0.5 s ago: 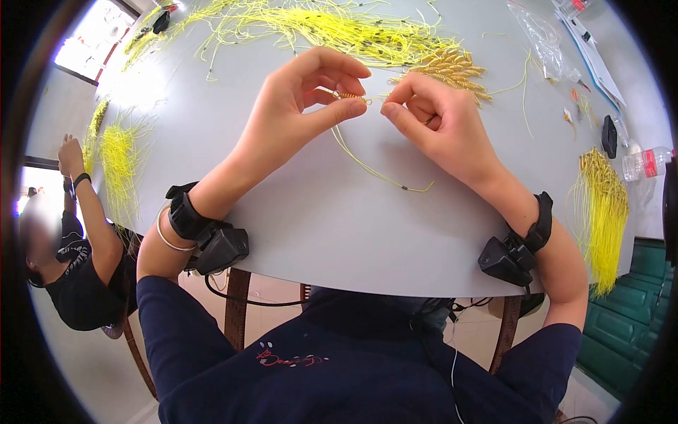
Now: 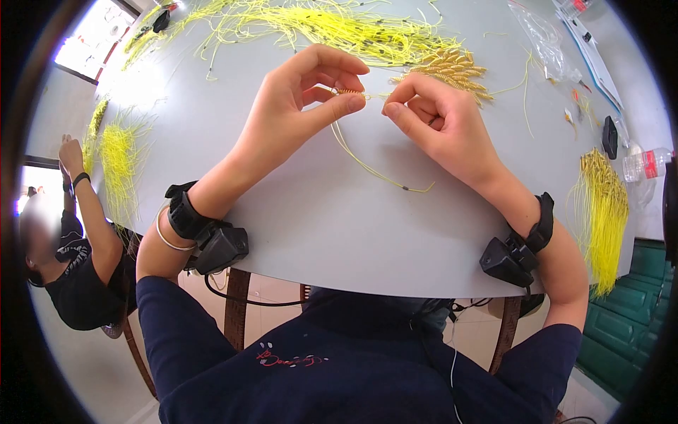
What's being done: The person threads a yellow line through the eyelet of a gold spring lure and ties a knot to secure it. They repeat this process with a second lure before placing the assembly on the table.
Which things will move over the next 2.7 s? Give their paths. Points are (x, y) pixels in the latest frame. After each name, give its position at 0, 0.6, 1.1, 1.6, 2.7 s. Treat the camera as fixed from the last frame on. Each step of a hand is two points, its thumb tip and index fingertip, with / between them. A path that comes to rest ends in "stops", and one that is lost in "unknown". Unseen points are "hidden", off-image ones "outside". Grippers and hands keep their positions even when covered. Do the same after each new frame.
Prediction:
yellow line with gold spring lure: (350, 92) (353, 94) (385, 130) (371, 115) (391, 126)
left hand: (358, 104)/(361, 72) (364, 102)/(365, 73) (360, 113)/(362, 105) (360, 104)/(358, 99) (364, 113)/(359, 89)

